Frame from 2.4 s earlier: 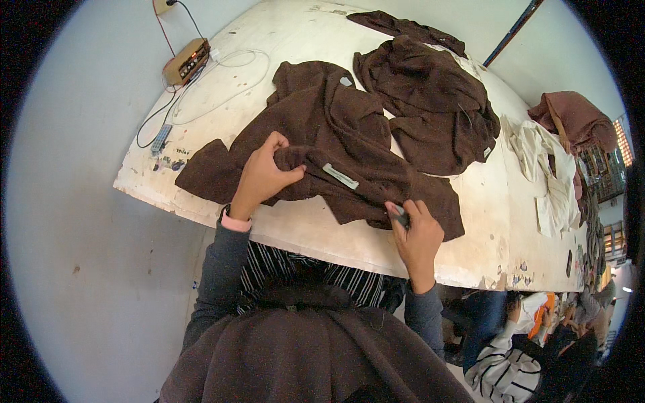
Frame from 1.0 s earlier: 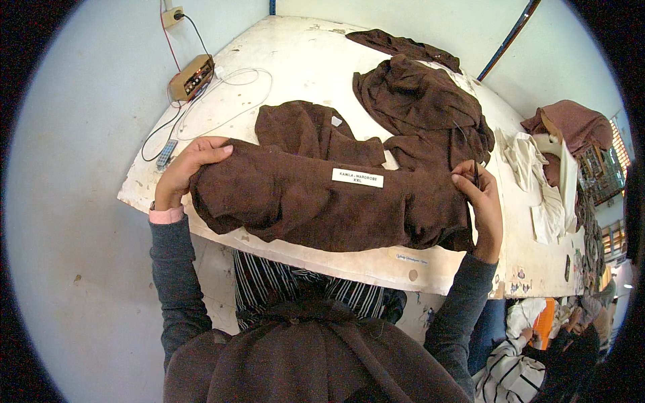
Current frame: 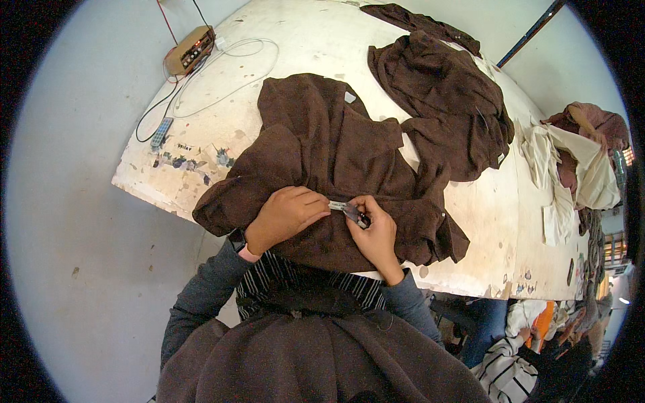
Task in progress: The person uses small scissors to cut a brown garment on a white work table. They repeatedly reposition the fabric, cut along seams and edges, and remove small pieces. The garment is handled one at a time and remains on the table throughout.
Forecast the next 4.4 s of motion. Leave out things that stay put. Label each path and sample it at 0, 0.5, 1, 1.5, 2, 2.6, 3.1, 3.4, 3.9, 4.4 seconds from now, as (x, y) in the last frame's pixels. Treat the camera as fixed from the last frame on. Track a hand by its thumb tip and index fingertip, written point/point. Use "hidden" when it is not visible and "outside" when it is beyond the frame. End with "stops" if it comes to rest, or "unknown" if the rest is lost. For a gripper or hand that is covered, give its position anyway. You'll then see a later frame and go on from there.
small black thread scissors: (353, 213) (347, 213) (333, 217) (345, 217) (368, 213) (376, 202) (382, 193) (389, 195) (408, 230) (500, 270)
left hand: (324, 213)/(323, 206) (317, 189)/(318, 189) (313, 188)/(317, 188) (320, 189)/(318, 188) (302, 187)/(302, 188) (231, 265)/(222, 248) (281, 218)/(286, 207) (281, 215)/(281, 209) (277, 218)/(280, 212) (277, 220)/(279, 213)
right hand: (347, 214)/(354, 203) (335, 214)/(352, 208) (322, 215)/(337, 210) (334, 215)/(350, 215) (351, 206)/(360, 206) (375, 201)/(374, 203) (384, 195)/(377, 198) (392, 199)/(387, 200) (424, 218)/(403, 216) (504, 257)/(491, 252)

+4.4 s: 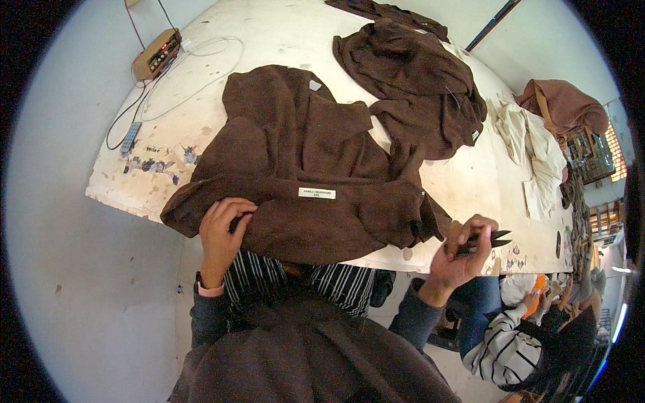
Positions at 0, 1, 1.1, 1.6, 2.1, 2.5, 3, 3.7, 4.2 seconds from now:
small black thread scissors: (488, 241) (396, 207) (395, 209) (386, 210) (383, 207) (380, 217) (412, 211) (396, 238) (417, 241)
left hand: (248, 214)/(250, 207) (346, 214)/(353, 205) (357, 210)/(363, 205) (353, 186)/(353, 184) (358, 192)/(356, 188) (359, 205)/(352, 186) (380, 233)/(371, 204) (376, 234)/(367, 208) (376, 247)/(365, 229)
right hand: (491, 227)/(475, 224) (379, 206)/(384, 198) (378, 207)/(384, 198) (375, 211)/(387, 202) (375, 203)/(382, 200) (369, 223)/(383, 212) (393, 207)/(393, 208) (388, 238)/(400, 233) (396, 227)/(397, 222)

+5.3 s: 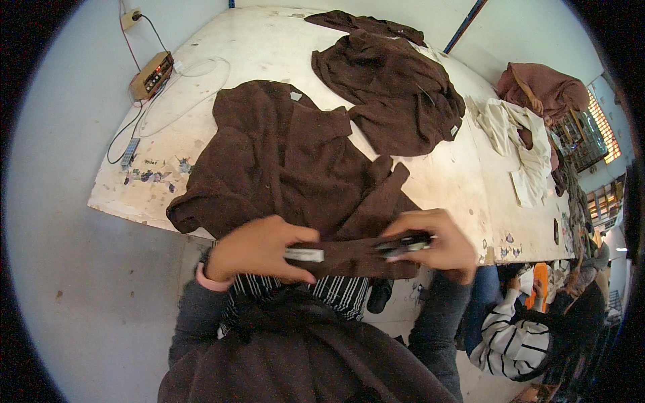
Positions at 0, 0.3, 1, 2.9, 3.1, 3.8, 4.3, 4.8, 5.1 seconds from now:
brown garment: (292, 181) (308, 137) (277, 151) (267, 169) (268, 166) (262, 178) (263, 172) (271, 182) (284, 182)
small black thread scissors: (403, 244) (453, 87) (359, 236) (352, 246) (360, 236) (282, 247) (303, 222) (320, 218) (327, 200)
left hand: (313, 278)/(306, 251) (174, 109)/(172, 92) (181, 226)/(187, 200) (254, 223)/(259, 224) (219, 216)/(225, 219) (226, 232)/(245, 220) (202, 245)/(203, 220) (215, 235)/(188, 210) (225, 238)/(231, 216)
right hand: (391, 261)/(385, 238) (461, 102)/(457, 83) (365, 239)/(358, 218) (346, 249)/(347, 227) (349, 241)/(356, 225) (278, 248)/(257, 227) (299, 217)/(289, 199) (299, 219)/(298, 209) (304, 204)/(310, 196)

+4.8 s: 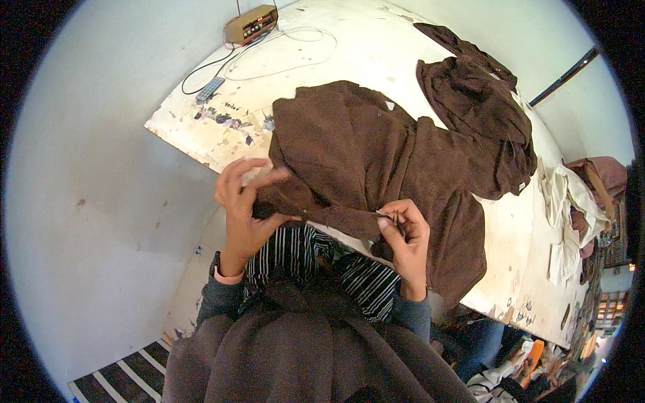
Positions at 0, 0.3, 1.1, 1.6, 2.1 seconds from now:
brown garment: (365, 176) (379, 181) stops
small black thread scissors: (399, 228) (411, 214) (392, 233) (413, 229) (385, 227)
left hand: (286, 205)/(271, 171) (304, 214)/(315, 193) (310, 210)/(326, 196) (297, 202)/(318, 193) (298, 200)/(321, 192)
right hand: (379, 221)/(381, 212) (389, 210)/(396, 203) (371, 219)/(375, 212) (393, 215)/(403, 212) (369, 217)/(372, 210)

